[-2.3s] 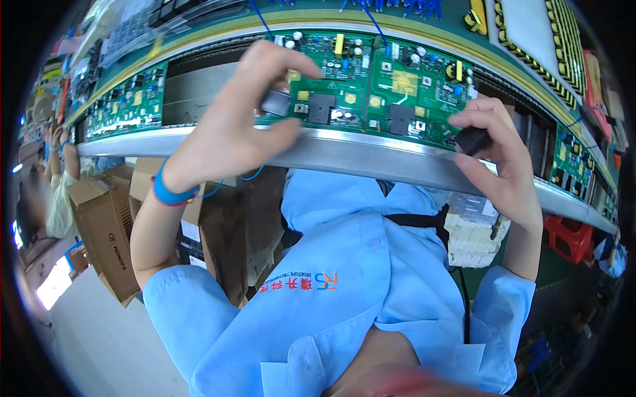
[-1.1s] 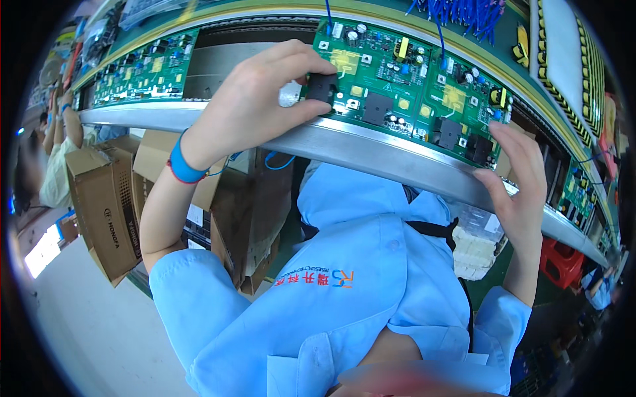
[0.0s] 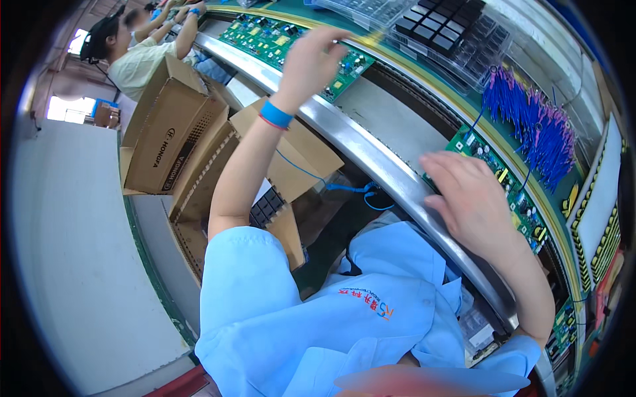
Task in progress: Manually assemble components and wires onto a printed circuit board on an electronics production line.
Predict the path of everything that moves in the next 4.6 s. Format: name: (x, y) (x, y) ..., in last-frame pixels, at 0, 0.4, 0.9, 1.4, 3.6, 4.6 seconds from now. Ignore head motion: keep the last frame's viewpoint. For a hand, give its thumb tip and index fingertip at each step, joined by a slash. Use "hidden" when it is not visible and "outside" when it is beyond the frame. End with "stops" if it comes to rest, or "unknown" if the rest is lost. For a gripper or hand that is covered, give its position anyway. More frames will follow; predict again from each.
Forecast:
green circuit board panel: (492, 184) (509, 200) (543, 274) (542, 289) (568, 284) (568, 284)
green circuit board panel: (278, 48) (300, 53) (352, 81) (422, 139) (474, 218) (474, 218)
left hand: (347, 55)/(349, 38) (264, 56)/(264, 49) (292, 70)/(295, 65) (364, 122)/(366, 120) (541, 115)/(547, 119) (523, 202)/(519, 198)
right hand: (433, 205)/(430, 164) (426, 197)/(430, 172) (489, 252)/(495, 239) (499, 263)/(502, 258) unknown

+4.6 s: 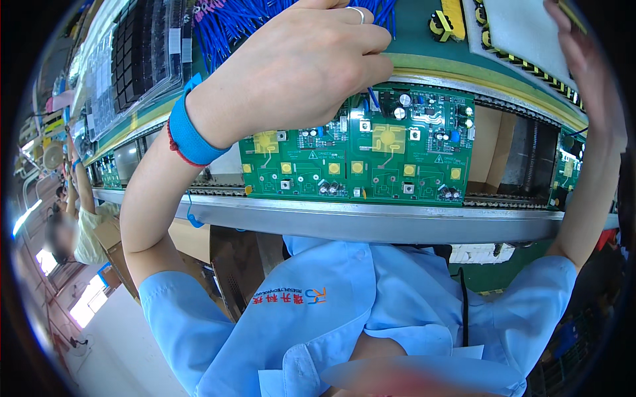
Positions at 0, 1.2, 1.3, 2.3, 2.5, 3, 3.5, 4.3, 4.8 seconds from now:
blue wire with ring terminal: (373, 97) (367, 110) (362, 114) (359, 71) stops
blue wire with ring terminal: hidden hidden hidden (226, 88) (232, 89) (239, 89) (207, 107) (210, 99) (212, 95)
yellow and black transformer: hidden (502, 129) (495, 135) (506, 125) (502, 123) (497, 115) (491, 104) (349, 119) (319, 102)
left hand: (366, 79)/(354, 80) (367, 99)/(351, 89) (375, 59)/(366, 42) (224, 78)/(218, 76) (228, 79)/(222, 78) (233, 86)/(230, 82) (216, 91)/(209, 93) (238, 105)/(238, 102) (188, 82)/(185, 76)

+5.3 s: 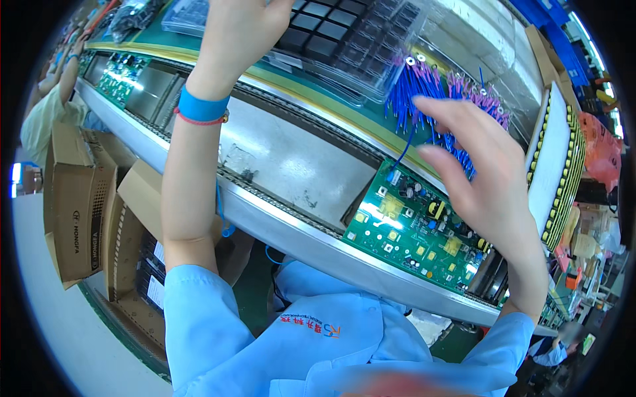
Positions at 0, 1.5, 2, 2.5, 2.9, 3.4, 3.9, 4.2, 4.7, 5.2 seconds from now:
black relay: hidden (470, 270) (444, 271) stops
black relay: hidden (483, 280) (477, 286) (472, 291) (475, 297) (468, 288) (459, 276) (460, 278) (460, 277) hidden
black relay: hidden hidden (338, 91) (403, 236) (402, 246) stops
black relay: hidden hidden (302, 106) (380, 236) (388, 232) (399, 228) (376, 212) (373, 213) (371, 227) (369, 227)
left hand: outside (274, 27)/(320, 10) (295, 74)/(346, 60) (387, 248)/(428, 227) (388, 253)/(420, 237) (390, 252)/(429, 223) (383, 244)/(397, 181) (353, 229)/(386, 198) (352, 231)/(389, 218) (351, 234)/(385, 218)
right hand: (430, 155)/(421, 104) (455, 281)/(464, 254) (436, 280)/(449, 251) (449, 294)/(463, 271) (461, 310)/(471, 284) (460, 296)/(468, 275) (454, 288)/(466, 264) (455, 287)/(465, 262) (452, 289)/(470, 264) (441, 295)/(455, 276)

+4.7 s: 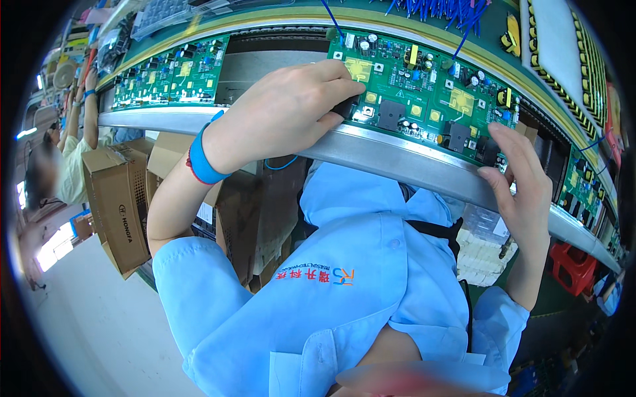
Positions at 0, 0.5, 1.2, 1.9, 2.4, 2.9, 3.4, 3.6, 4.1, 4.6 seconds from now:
green circuit board panel: (427, 96) (427, 96) (544, 159) (560, 157) (553, 158) stops
green circuit board panel: (171, 74) (171, 74) (171, 74) (179, 72) (251, 68) (367, 75) stops
black relay: hidden hidden hidden hidden hidden hidden hidden hidden (399, 57) (397, 109)
left hand: (329, 116)/(360, 89) (331, 121)/(360, 92) (468, 142)/(481, 122) (158, 83)/(159, 85) (200, 81)/(199, 80) (301, 84)/(303, 85) outside outside outside outside
right hand: (484, 170)/(493, 128) (469, 177)/(473, 141) (464, 168)/(452, 152) (519, 165)/(511, 141) (518, 137)/(520, 126) outside outside outside (372, 69)/(369, 42) (387, 119)/(372, 74)

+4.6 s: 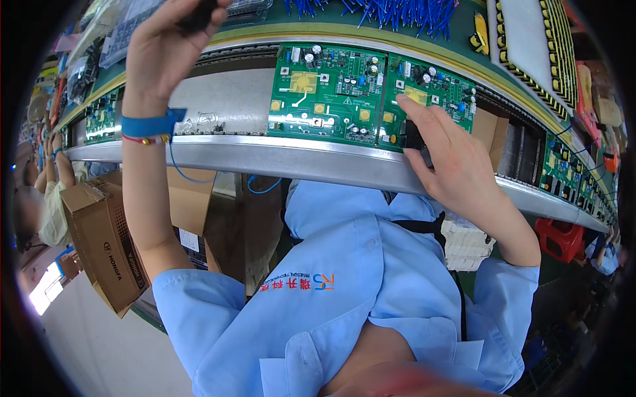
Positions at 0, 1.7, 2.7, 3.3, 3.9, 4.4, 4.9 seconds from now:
black relay: (413, 134) (452, 148) stops
black relay: hidden (448, 143) (482, 155) stops
black relay: (199, 15) (393, 136) stops
black relay: hidden (296, 87) (293, 119) (348, 133) stops
left hand: outside (293, 94)/(314, 64) (288, 140)/(303, 104) (338, 151)/(360, 117) outside outside outside
right hand: (414, 154)/(401, 100) (451, 161)/(444, 125) (462, 159)/(469, 109) unknown

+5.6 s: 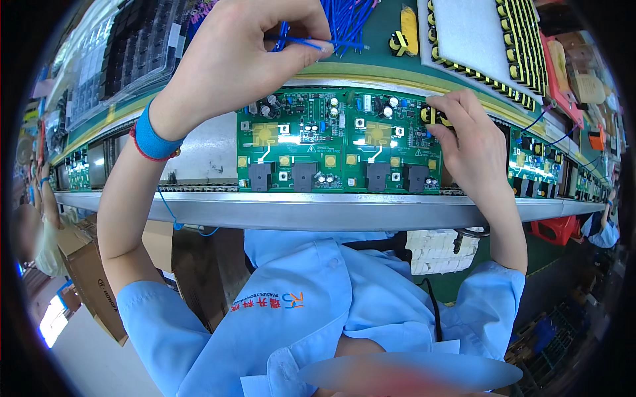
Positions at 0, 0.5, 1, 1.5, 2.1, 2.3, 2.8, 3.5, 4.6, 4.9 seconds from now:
green circuit board panel: (344, 141) (344, 141) (344, 141) (344, 141) (344, 141) (344, 141) (344, 141) (344, 141) (321, 116) (348, 114)
green circuit board panel: (75, 171) (75, 171) (75, 171) (75, 171) (75, 171) (75, 171) (75, 171) (75, 171) (75, 171) (89, 156)
yellow and black transformer: (447, 121) (459, 100) (472, 107) (454, 103) (320, 101) (320, 105) (316, 105) (316, 105) hidden hidden
blue wire with ring terminal: (303, 43) (365, 82) (373, 105) (323, 41) (323, 41) (323, 41) (323, 41) (323, 41) hidden hidden
blue wire with ring terminal: (281, 38) hidden hidden hidden hidden (174, 79) (207, 92) (243, 108) hidden hidden
left hand: (303, 58)/(312, 42) (359, 76)/(351, 75) (369, 96)/(361, 89) (371, 76)/(401, 53) (211, 49)/(208, 32) (196, 79)/(190, 67) (222, 90)/(217, 92) (244, 87)/(239, 88) (105, 101)/(101, 86) (85, 163)/(77, 164)
right hand: (438, 127)/(437, 104) (442, 111)/(439, 91) (455, 112)/(454, 104) (452, 115)/(440, 80) (331, 113)/(304, 79) (331, 112)/(301, 83) (329, 119)/(299, 71) (360, 122)/(332, 88) (274, 160)/(240, 154) (299, 141)/(283, 135)

